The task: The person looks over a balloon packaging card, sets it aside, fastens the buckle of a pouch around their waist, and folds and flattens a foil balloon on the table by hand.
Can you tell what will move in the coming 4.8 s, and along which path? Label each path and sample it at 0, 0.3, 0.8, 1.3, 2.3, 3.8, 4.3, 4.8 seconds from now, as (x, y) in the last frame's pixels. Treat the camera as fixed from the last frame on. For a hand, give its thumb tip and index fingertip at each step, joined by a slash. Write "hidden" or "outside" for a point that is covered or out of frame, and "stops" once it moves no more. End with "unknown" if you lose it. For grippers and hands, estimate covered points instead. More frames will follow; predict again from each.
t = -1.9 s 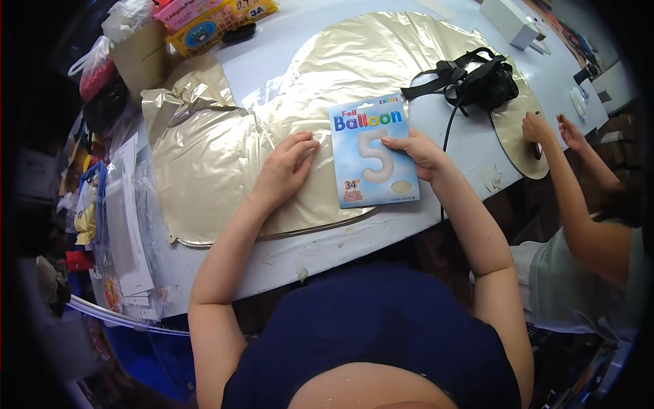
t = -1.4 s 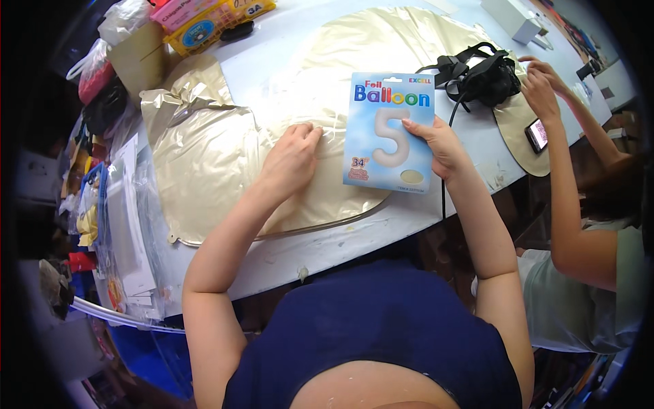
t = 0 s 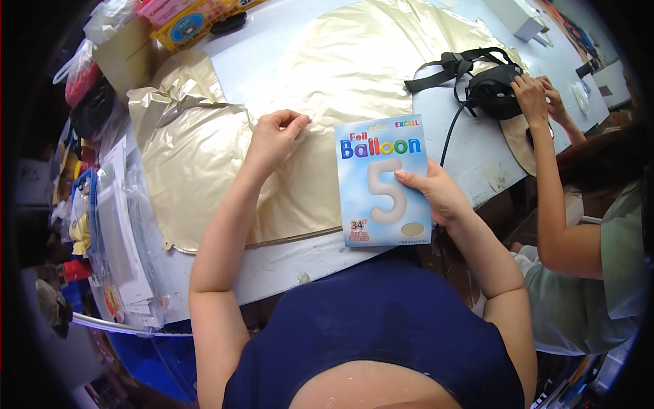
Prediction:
blue number 5 balloon packaging card: (383, 182) (398, 167) (376, 180) (379, 159) (342, 164) (321, 219) (331, 205) (333, 204)
clear plastic sleeve: (281, 112) (310, 131) (312, 141) (315, 109) hidden (293, 135) (304, 131) (309, 123)
left hand: (304, 119)/(303, 123) (317, 129)/(310, 127) (324, 126)/(322, 125) (325, 79)/(322, 81) (306, 88)/(305, 82) (283, 172)/(301, 166) (271, 145)/(271, 124) (319, 166)/(321, 128)
right hand: (397, 172)/(390, 159) (415, 163)/(411, 147) (388, 170)/(383, 156) (395, 158)/(390, 137) (375, 152)/(358, 141) (329, 198)/(315, 178) (337, 194)/(328, 179) (338, 190)/(332, 172)

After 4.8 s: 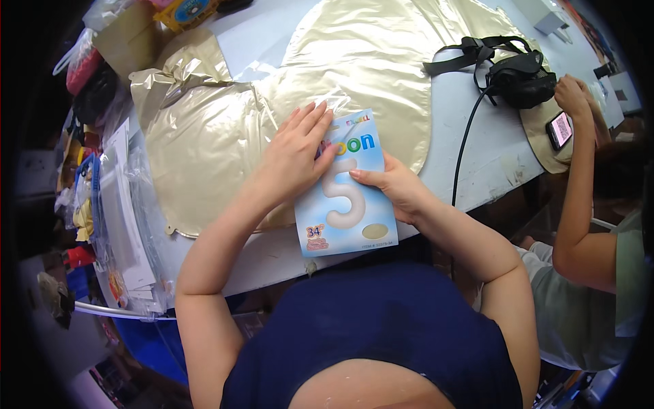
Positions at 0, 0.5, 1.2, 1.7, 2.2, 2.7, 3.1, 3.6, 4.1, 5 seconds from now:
blue number 5 balloon packaging card: (345, 187) (349, 192) (353, 188) (349, 181) (346, 174) (351, 196) (361, 213) (363, 209) stops
clear plastic sleeve: (322, 100) (301, 109) (303, 105) (317, 105) (318, 96) (340, 146) (354, 161) (357, 174) (365, 188) (364, 207)
left hand: (332, 146)/(334, 106) (337, 142)/(352, 111) (317, 154)/(342, 121) (310, 152)/(327, 120) (343, 166)/(361, 131) (309, 134)/(316, 133) (330, 162)/(332, 160) (344, 188)/(343, 180) (356, 232)/(356, 221) (335, 224)/(341, 223)
right hand: (351, 172)/(346, 153) (351, 174)/(342, 158) (356, 169)/(346, 154) (353, 165)/(344, 153) (358, 158)/(351, 135) (368, 185)/(360, 164) (381, 206)/(371, 184) (408, 224)/(385, 178) (396, 210)/(380, 207) (395, 204)/(376, 203)

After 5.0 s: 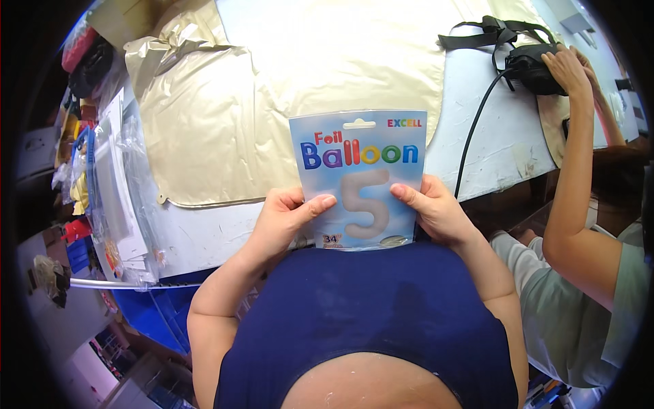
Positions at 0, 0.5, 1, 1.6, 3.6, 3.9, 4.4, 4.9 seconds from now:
blue number 5 balloon packaging card: (362, 184) (366, 186) (361, 183) (354, 180) (334, 99) (336, 106) stops
clear plastic sleeve: (362, 182) (366, 184) (361, 183) (354, 180) (333, 99) (336, 106) stops
left hand: (329, 198)/(336, 197) (334, 202)/(341, 198) (358, 101)/(348, 105) (312, 149)/(326, 157) (311, 34)/(311, 48) (315, 44)/(314, 56) (368, 124)/(370, 75) (383, 146)/(399, 102)
right hand: (396, 182)/(375, 178) (389, 153)/(370, 130) (380, 148)/(362, 126) (379, 141)/(359, 138) (383, 167)/(369, 161) (385, 166)/(371, 159) (390, 216)/(364, 215) (395, 233)/(364, 222)

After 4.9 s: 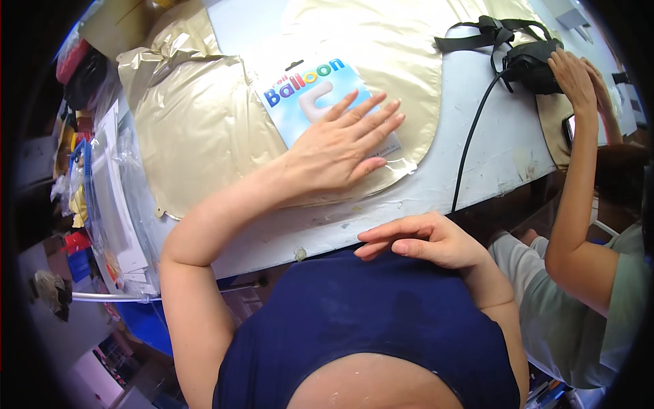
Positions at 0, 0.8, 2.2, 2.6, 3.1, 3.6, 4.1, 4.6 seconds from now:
blue number 5 balloon packaging card: (329, 118) (329, 118) (326, 174) (377, 251) (375, 189) (373, 188) (374, 193) (374, 194)
clear plastic sleeve: (329, 118) (329, 118) (328, 177) (377, 251) (375, 189) (373, 188) (374, 193) (374, 194)
right hand: (394, 247)/(363, 236) (399, 248)/(367, 236) (413, 243)/(381, 200) (429, 232)/(431, 191) (387, 112)/(386, 111) (321, 118)/(306, 107) (316, 104)/(315, 99) (312, 122)/(312, 114)

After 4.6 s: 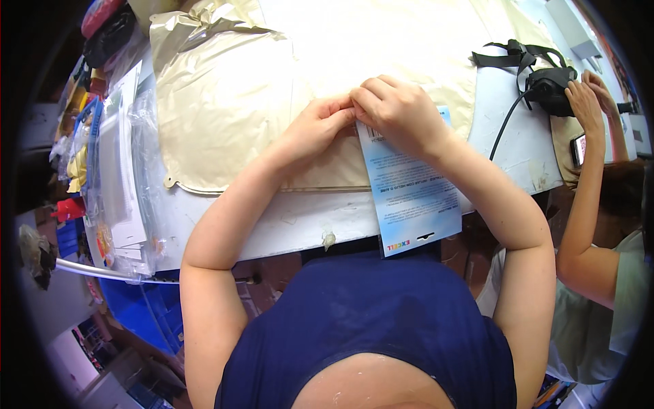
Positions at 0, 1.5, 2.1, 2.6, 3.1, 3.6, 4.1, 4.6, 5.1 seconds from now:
blue number 5 balloon packaging card: (411, 184) (408, 182) (400, 174) (397, 173) (403, 174) (406, 175) (404, 182) stops
clear plastic sleeve: (411, 184) (408, 182) (400, 174) (397, 173) (403, 174) (406, 175) (404, 182) stops
thin adhesive backing strip: hidden (408, 88) (512, 210) hidden hidden hidden hidden hidden hidden
left hand: (359, 111)/(375, 112) (354, 105)/(375, 102) (341, 103)/(363, 101) (336, 100)/(357, 98) (344, 102)/(363, 100) (346, 101)/(367, 102) (367, 114)/(369, 103) (352, 128)/(362, 116) (343, 145)/(360, 129)
right hand: (358, 106)/(360, 99) (409, 63)/(403, 65) (551, 200)/(554, 194) (520, 144)/(521, 144) (513, 145)/(517, 147) (482, 171)/(489, 139) (424, 111)/(417, 106) (436, 119)/(428, 110) (447, 140)/(438, 127)

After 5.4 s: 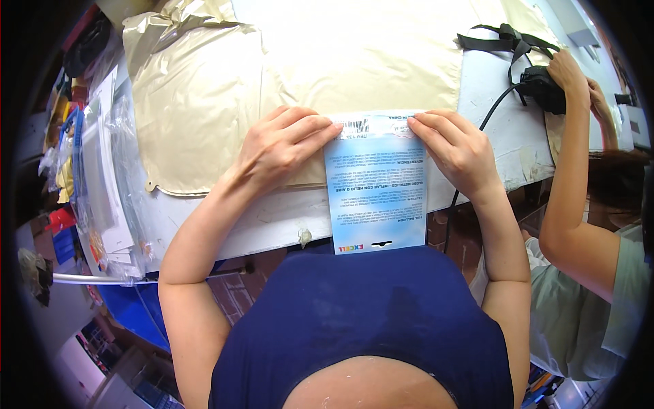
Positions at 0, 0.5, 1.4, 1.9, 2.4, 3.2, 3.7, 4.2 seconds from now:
blue number 5 balloon packaging card: (377, 184) (379, 181) (259, 27) (37, 194) (105, 330) hidden hidden hidden
clear plastic sleeve: (377, 184) (379, 181) (259, 27) (37, 194) (105, 330) hidden hidden hidden
left hand: (314, 142)/(334, 126) (314, 102)/(317, 85) (217, 96)/(219, 77) (64, 246)/(53, 243) (123, 343)/(116, 344) (129, 299)/(132, 301) (95, 327)/(90, 312) (322, 164)/(330, 154)
right hand: (429, 137)/(415, 121) (448, 147)/(439, 142) (459, 122)/(453, 93) (440, 141)/(426, 124) (334, 161)/(321, 154) (292, 229)/(274, 221) (280, 248)/(270, 235) (343, 224)/(341, 214)

